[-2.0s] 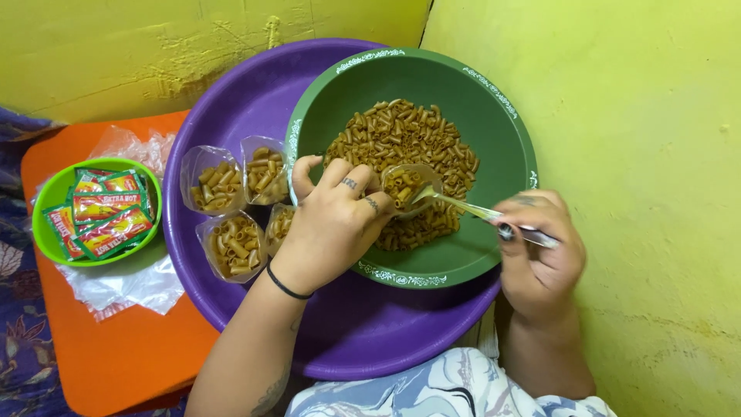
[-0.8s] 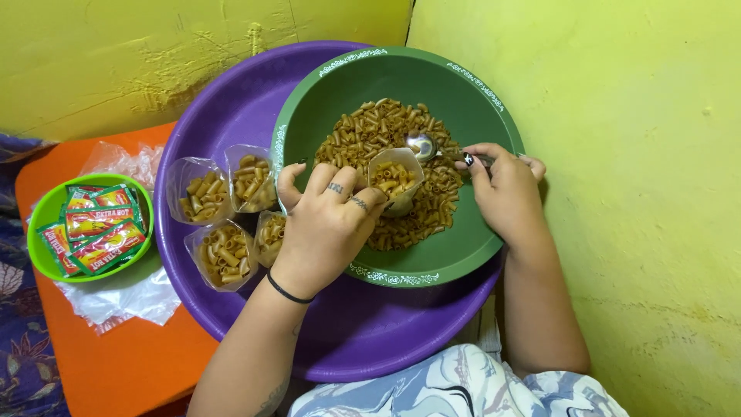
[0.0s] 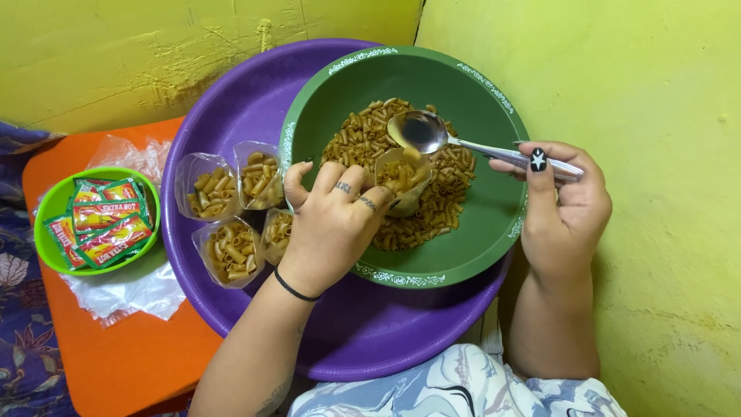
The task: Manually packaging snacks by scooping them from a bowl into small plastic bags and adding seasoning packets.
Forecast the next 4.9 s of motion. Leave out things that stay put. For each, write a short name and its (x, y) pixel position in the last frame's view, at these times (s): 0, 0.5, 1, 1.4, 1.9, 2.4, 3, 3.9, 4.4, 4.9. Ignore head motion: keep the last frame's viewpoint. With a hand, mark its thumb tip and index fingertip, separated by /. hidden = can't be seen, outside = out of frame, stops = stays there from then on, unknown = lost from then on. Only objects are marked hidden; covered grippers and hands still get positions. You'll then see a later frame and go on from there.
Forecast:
metal spoon: (480, 149) (466, 164) (476, 156) (477, 199) (465, 198) (455, 195) (448, 198) (472, 163) (490, 158) (469, 213)
left hand: (369, 187)/(377, 204) (391, 206)/(377, 204) (382, 188)/(375, 205) (382, 187)/(382, 202) (371, 190)/(380, 207) (388, 200)/(384, 207) (385, 199)/(384, 204) (395, 209)/(380, 197) (364, 192)/(382, 205) (360, 189)/(383, 202)
right hand: (537, 159)/(533, 150) (472, 168)/(464, 164) (532, 173)/(526, 163) (525, 230)/(510, 222) (477, 215)/(473, 207) (472, 198)/(468, 207) (461, 200)/(457, 210) (504, 154)/(503, 153) (541, 169)/(532, 163) (485, 235)/(485, 229)

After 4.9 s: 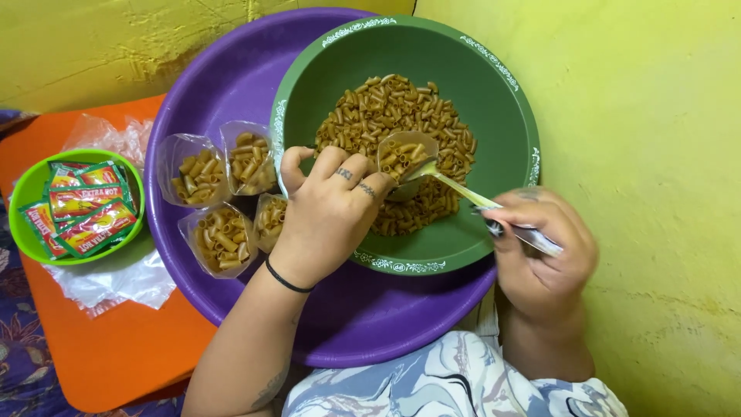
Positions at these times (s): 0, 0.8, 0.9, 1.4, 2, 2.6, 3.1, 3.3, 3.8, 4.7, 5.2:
metal spoon: (475, 198) (523, 158) (492, 135) (463, 154) (466, 200) (494, 184) (516, 140) (490, 143) (475, 187) (480, 183) (489, 151)
left hand: (357, 172)/(381, 187) (385, 179)/(379, 187) (397, 199)/(379, 171) (378, 173)/(377, 189) (393, 170)/(368, 144) (370, 157)/(374, 134) (379, 159)/(374, 148) (371, 164)/(362, 144) (373, 169)/(370, 137) (392, 187)/(389, 186) (377, 165)/(365, 163)
right hand: (491, 222)/(490, 215) (571, 187)/(555, 183) (531, 157)/(523, 142) (478, 165)/(473, 157) (497, 190)/(489, 182) (529, 166)/(521, 167) (580, 118)/(583, 119) (531, 153)/(527, 148) (502, 213)/(494, 207) (504, 203)/(496, 201) (508, 146)/(501, 140)

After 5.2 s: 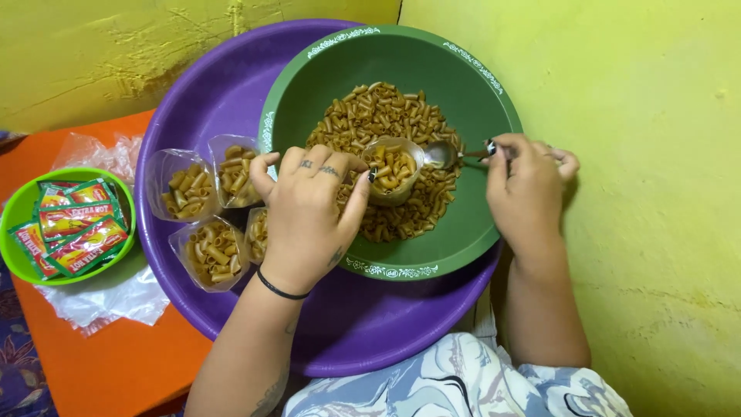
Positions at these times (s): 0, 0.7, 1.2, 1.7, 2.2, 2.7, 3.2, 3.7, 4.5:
metal spoon: (477, 155) (485, 142) (490, 161) (457, 197) (453, 185) (458, 186) (481, 176) (467, 178) (515, 140)
left hand: (365, 175)/(354, 173) (378, 173)/(351, 183) (378, 166)/(355, 180) (371, 181)/(357, 197) (359, 189)/(366, 183) (352, 180)/(359, 180) (378, 181)/(370, 196) (397, 214)/(375, 186) (375, 184)/(366, 195)
right hand: (495, 150)/(489, 144) (532, 140)/(534, 134) (546, 178)/(537, 169) (471, 229)/(471, 224) (460, 202)/(465, 201) (464, 210)/(465, 208) (507, 194)/(503, 191) (484, 194)/(485, 190) (576, 148)/(570, 147)

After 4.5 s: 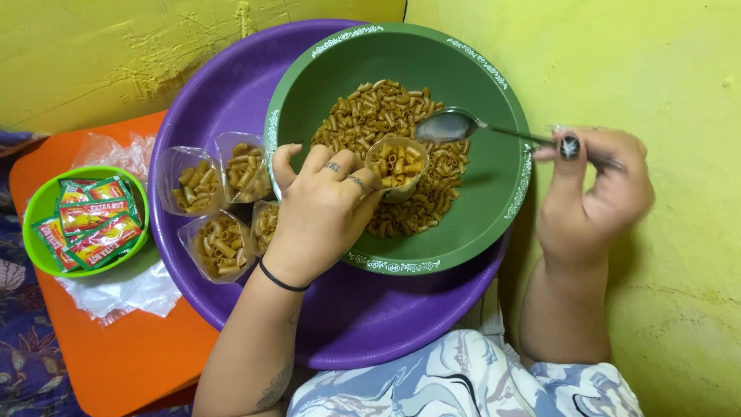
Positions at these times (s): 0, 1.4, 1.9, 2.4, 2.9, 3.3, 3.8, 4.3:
metal spoon: (515, 134) hidden hidden (438, 171) stops
small clear plastic bag of macaroni snacks: (396, 168) (383, 178) (384, 195) (387, 183) (265, 102) (153, 68) (207, 126) (215, 125)
left hand: (374, 178)/(364, 189) (348, 160)/(342, 175) (348, 177)/(348, 185) (369, 198)/(363, 203) (189, 108)/(177, 116) (53, 51)/(76, 41) (159, 117)/(169, 120) (168, 127)/(190, 129)
right hand: (570, 139)/(565, 138) (412, 149)/(413, 157) (375, 155)/(364, 153) (382, 145)/(383, 137) (281, 30)/(276, 35) (179, 7)/(159, 7) (230, 100)/(229, 109) (242, 102)/(235, 112)

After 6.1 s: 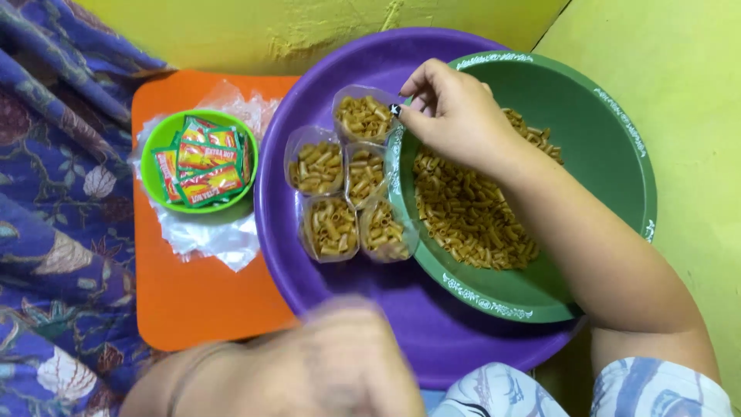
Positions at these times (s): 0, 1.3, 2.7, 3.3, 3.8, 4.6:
small clear plastic bag: hidden hidden (548, 237) (563, 233) (559, 228) (547, 239)
left hand: (345, 283)/(304, 243) (244, 257)/(225, 234) (558, 246)/(531, 241) (535, 230)/(551, 220) (537, 247)/(524, 237) (510, 229)/(530, 235)
right hand: (407, 111)/(404, 101) (471, 261)/(466, 242) (564, 258)/(562, 268) (584, 244)/(570, 242) (575, 236)/(597, 250) (570, 249)/(572, 255)

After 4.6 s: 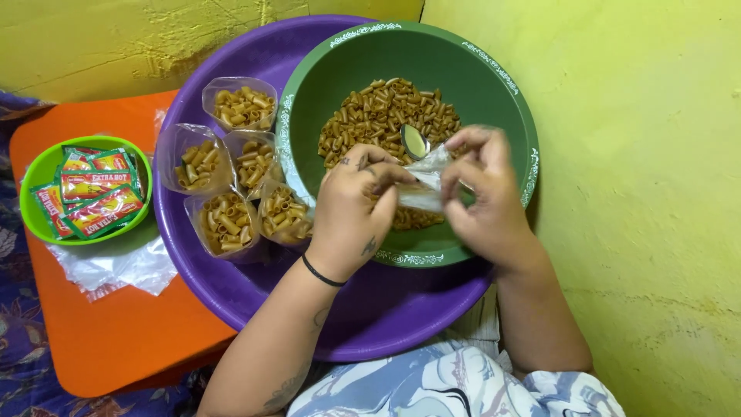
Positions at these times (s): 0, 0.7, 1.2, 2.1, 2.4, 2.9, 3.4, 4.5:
metal spoon: (418, 146) (418, 146) (427, 174) (443, 179) (465, 177) (467, 164) (455, 169) (488, 146)
small clear plastic bag: (426, 182) (414, 168) (404, 153) (401, 151) (398, 150) (412, 168) (409, 164) (421, 181)
left hand: (392, 181)/(409, 182) (386, 175)/(401, 145) (379, 167)/(388, 131) (382, 169)/(383, 130) (382, 170)/(382, 132) (394, 183)/(387, 181) (388, 181)/(403, 144) (431, 230)/(388, 140)
right hand: (452, 188)/(448, 190) (452, 188)/(455, 145) (433, 205)/(420, 184) (454, 163)/(450, 154) (498, 150)/(499, 134) (491, 155)/(498, 143) (466, 177)/(457, 170) (459, 146)/(452, 128)

